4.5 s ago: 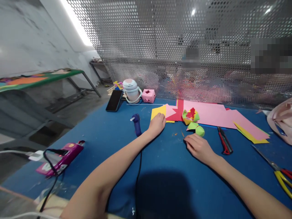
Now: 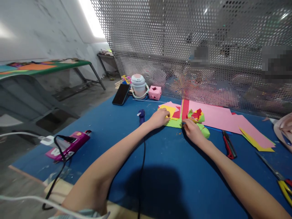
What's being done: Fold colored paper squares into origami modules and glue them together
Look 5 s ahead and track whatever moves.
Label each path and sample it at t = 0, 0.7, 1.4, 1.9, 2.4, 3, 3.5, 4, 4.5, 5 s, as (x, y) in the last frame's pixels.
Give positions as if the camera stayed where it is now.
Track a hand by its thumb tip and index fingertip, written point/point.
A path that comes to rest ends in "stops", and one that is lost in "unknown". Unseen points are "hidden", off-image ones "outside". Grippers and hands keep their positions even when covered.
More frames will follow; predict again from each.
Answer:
left hand: (169, 118)/(169, 118) (168, 126)/(167, 123) (170, 126)/(167, 124) (169, 125)/(167, 124) (172, 128)/(167, 125) (172, 126)/(167, 124) (171, 125)/(166, 125) (170, 126)/(169, 124) (163, 120)/(167, 119) (161, 117)/(166, 116)

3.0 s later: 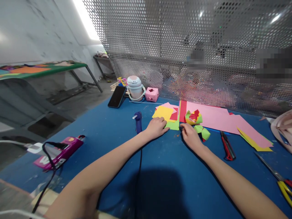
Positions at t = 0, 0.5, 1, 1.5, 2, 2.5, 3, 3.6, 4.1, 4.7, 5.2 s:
green paper square: (172, 125) (172, 126) (170, 126) (169, 125) (168, 125) (167, 124) (168, 124) (167, 123) (183, 136) (189, 160) (188, 158)
left hand: (169, 128)/(165, 126) (168, 127)/(164, 126) (168, 128)/(166, 125) (161, 121)/(165, 120) (158, 119)/(164, 117) (159, 122)/(163, 120) (161, 125)/(163, 123) (161, 120)/(163, 120) (164, 124)/(171, 124) (173, 145)/(175, 149) (171, 140)/(169, 145)

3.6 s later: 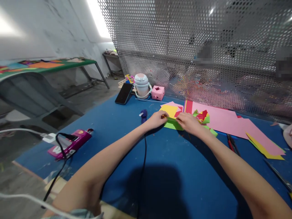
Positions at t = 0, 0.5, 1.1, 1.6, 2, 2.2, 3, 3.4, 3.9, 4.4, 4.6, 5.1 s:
green paper square: (172, 122) (189, 137) (194, 161) (193, 160) (192, 161) (190, 165) (186, 166) stops
left hand: (166, 119)/(168, 119) (170, 123)/(176, 124) (178, 145)/(180, 149) (176, 139)/(174, 144) (177, 150)/(182, 150) (176, 149)/(180, 151) (173, 149)/(181, 151) stops
right hand: (177, 120)/(178, 123) (201, 141)/(201, 144) (210, 160)/(209, 160) (204, 155)/(203, 157) (203, 157)/(201, 154) (200, 164)/(195, 159) (198, 174)/(189, 169) (196, 175)/(190, 173) (196, 177)/(191, 177) (197, 181)/(191, 179) (197, 181)/(192, 179) (198, 186)/(192, 181)

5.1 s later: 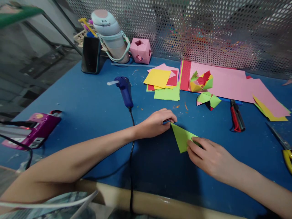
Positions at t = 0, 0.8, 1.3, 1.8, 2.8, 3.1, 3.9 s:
green paper square: (183, 137) (186, 139) (185, 139) (185, 139) (187, 139) (188, 129) (188, 134)
left hand: (167, 122)/(176, 124) (177, 138)/(177, 138) (184, 147)/(184, 142) (182, 147)/(174, 136) (180, 132)/(177, 135) (179, 123)/(178, 128) (173, 124)/(176, 124)
right hand: (194, 154)/(188, 150) (194, 155)/(190, 152) (193, 147)/(186, 141) (204, 151)/(194, 140) (201, 137)/(203, 126) (198, 126)/(204, 109) (197, 131)/(198, 112)

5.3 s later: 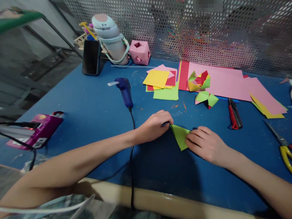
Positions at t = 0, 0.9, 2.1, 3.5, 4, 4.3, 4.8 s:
left hand: (166, 123)/(172, 127) (167, 123)/(172, 127) (168, 120)/(171, 125) (181, 142)/(182, 138) (180, 140)/(172, 132) (168, 127)/(173, 123) (176, 125)/(180, 130)
right hand: (191, 144)/(186, 143) (190, 146)/(187, 146) (189, 150)/(188, 149) (188, 142)/(181, 135) (213, 149)/(215, 154) (220, 135)/(216, 137) (201, 137)/(195, 128)

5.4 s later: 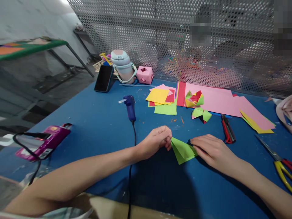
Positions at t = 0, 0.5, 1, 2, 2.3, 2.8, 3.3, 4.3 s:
green paper square: (183, 151) (183, 151) (182, 150) (185, 151) (185, 145) (184, 145) (182, 145) (181, 150)
left hand: (172, 130)/(168, 138) (176, 138)/(172, 139) (168, 125)/(165, 131) (174, 146)/(178, 146) (174, 142)/(173, 142) (174, 137)/(174, 137) (171, 139)/(174, 139) (166, 141)/(172, 143)
right hand: (195, 147)/(190, 145) (195, 147)/(190, 147) (196, 146)/(190, 145) (191, 141)/(188, 143) (189, 139)/(190, 127) (191, 138)/(195, 120) (189, 141)/(184, 131) (193, 145)/(185, 138)

